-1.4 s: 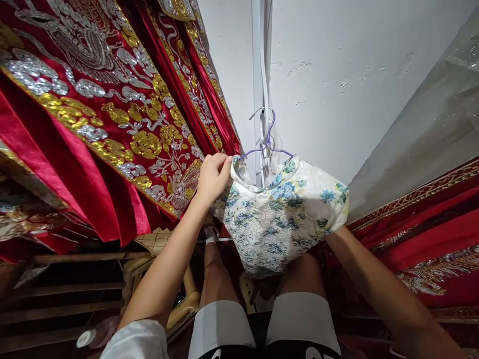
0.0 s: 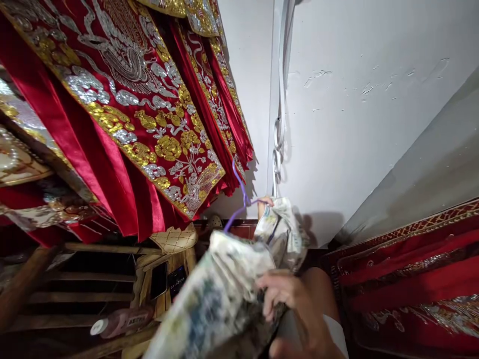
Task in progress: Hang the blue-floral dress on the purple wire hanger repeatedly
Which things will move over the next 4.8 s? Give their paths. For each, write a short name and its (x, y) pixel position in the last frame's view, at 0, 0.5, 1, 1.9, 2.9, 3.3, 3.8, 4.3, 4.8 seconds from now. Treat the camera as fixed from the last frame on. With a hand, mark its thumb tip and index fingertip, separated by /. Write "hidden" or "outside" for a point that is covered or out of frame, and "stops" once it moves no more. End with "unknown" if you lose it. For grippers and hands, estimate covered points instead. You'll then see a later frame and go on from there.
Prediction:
white dress with blue floral print: hidden hidden (267, 232) (276, 222) (279, 211) (280, 212) (270, 218) (277, 261) (281, 247)
right hand: (286, 347)/(272, 296) (309, 269)/(294, 272) (279, 255)/(282, 273) (278, 258)/(283, 272) (284, 179)/(282, 191) (280, 189)/(280, 200) (285, 255)/(289, 271) (298, 231)/(284, 249) (294, 207)/(289, 215)

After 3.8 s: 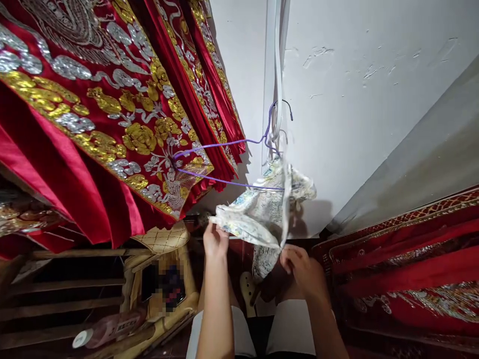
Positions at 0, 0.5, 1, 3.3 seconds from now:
white dress with blue floral print: (266, 214) (275, 261) (279, 246) (274, 214)
purple wire hanger: (256, 155) (256, 155) (256, 155) (273, 149)
left hand: (211, 214)/(215, 212) (291, 254)/(300, 254) (263, 251)/(252, 259) unknown
right hand: (283, 252)/(287, 268) (296, 228)/(281, 246) (292, 204)/(287, 212) (289, 194)/(290, 190)

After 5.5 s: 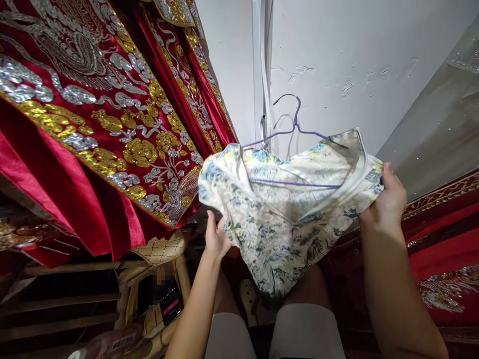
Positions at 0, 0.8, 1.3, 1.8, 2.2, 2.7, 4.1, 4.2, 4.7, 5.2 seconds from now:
white dress with blue floral print: (283, 219) (246, 223) (256, 217) (273, 211) (263, 211) (273, 212) (270, 255) (273, 261) (270, 256) (250, 236)
purple wire hanger: (296, 148) (268, 164) stops
left hand: (214, 208)/(237, 207) (241, 246)/(234, 236) (237, 250)/(232, 248) (272, 256)/(273, 259) (277, 260)/(277, 268) (269, 187)/(271, 188) (262, 245)/(266, 244) (252, 240)/(260, 233) (235, 266)/(231, 280) (197, 202)/(202, 206)
right hand: (382, 166)/(375, 167) (269, 244)/(265, 245) (270, 250)/(277, 263) (275, 227)/(275, 241) (285, 171)/(284, 182) (277, 188)/(275, 204) (263, 230)/(251, 231) (258, 255)/(246, 241) (292, 199)/(285, 184) (299, 200)/(307, 204)

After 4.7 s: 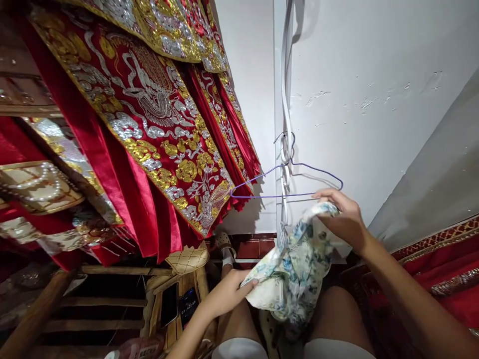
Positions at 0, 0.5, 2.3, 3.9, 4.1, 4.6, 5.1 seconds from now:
white dress with blue floral print: (296, 269) (275, 246) (299, 226) (283, 237) (274, 236) (274, 235) (276, 232)
left hand: (260, 277)/(255, 292) (227, 211)/(230, 215) (236, 185)/(238, 189) (269, 266)/(273, 257) (270, 269)/(267, 254) (273, 265)/(266, 250) (275, 263)/(270, 250)
right hand: (316, 210)/(308, 195) (325, 211)/(333, 216) (384, 187)/(369, 194) (291, 267)/(294, 271) (287, 269)/(288, 285) (289, 269)/(289, 281) (291, 266)/(294, 275)

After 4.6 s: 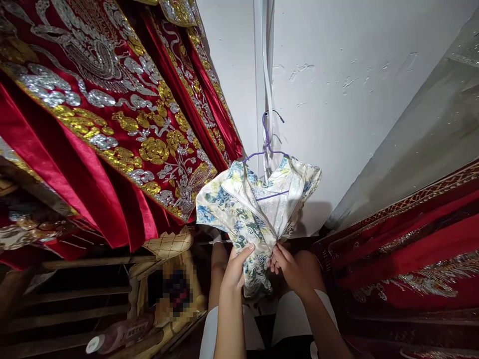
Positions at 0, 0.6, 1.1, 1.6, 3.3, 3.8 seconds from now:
white dress with blue floral print: (256, 217) (258, 215) (259, 217) (267, 209) (271, 207) (276, 238)
left hand: (254, 245)/(248, 232) (256, 243)/(252, 232) (244, 237)/(240, 233) unknown
right hand: (269, 247)/(269, 257) (271, 244)/(273, 252) (274, 244)/(279, 255) (265, 246)/(266, 257) (274, 228)/(279, 242) (281, 214)/(274, 226)

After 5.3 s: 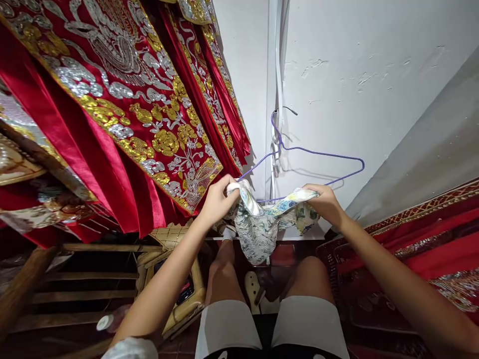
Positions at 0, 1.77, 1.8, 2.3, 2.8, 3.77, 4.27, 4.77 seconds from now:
white dress with blue floral print: (265, 219) (274, 216) (275, 216) (284, 204) (209, 276) (260, 230) (275, 217) (262, 216)
purple wire hanger: (290, 165) (276, 158) (276, 158) (226, 181) (209, 217) (262, 177) (282, 162) (282, 162)
left hand: (238, 193)/(238, 191) (203, 186)/(221, 183) (201, 185)/(219, 182) (235, 181)/(236, 179) (225, 181)/(237, 198) unknown
right hand: (305, 199)/(300, 199) (349, 178)/(333, 174) (351, 176)/(337, 172) (324, 189)/(304, 186) (272, 209)/(267, 200) unknown

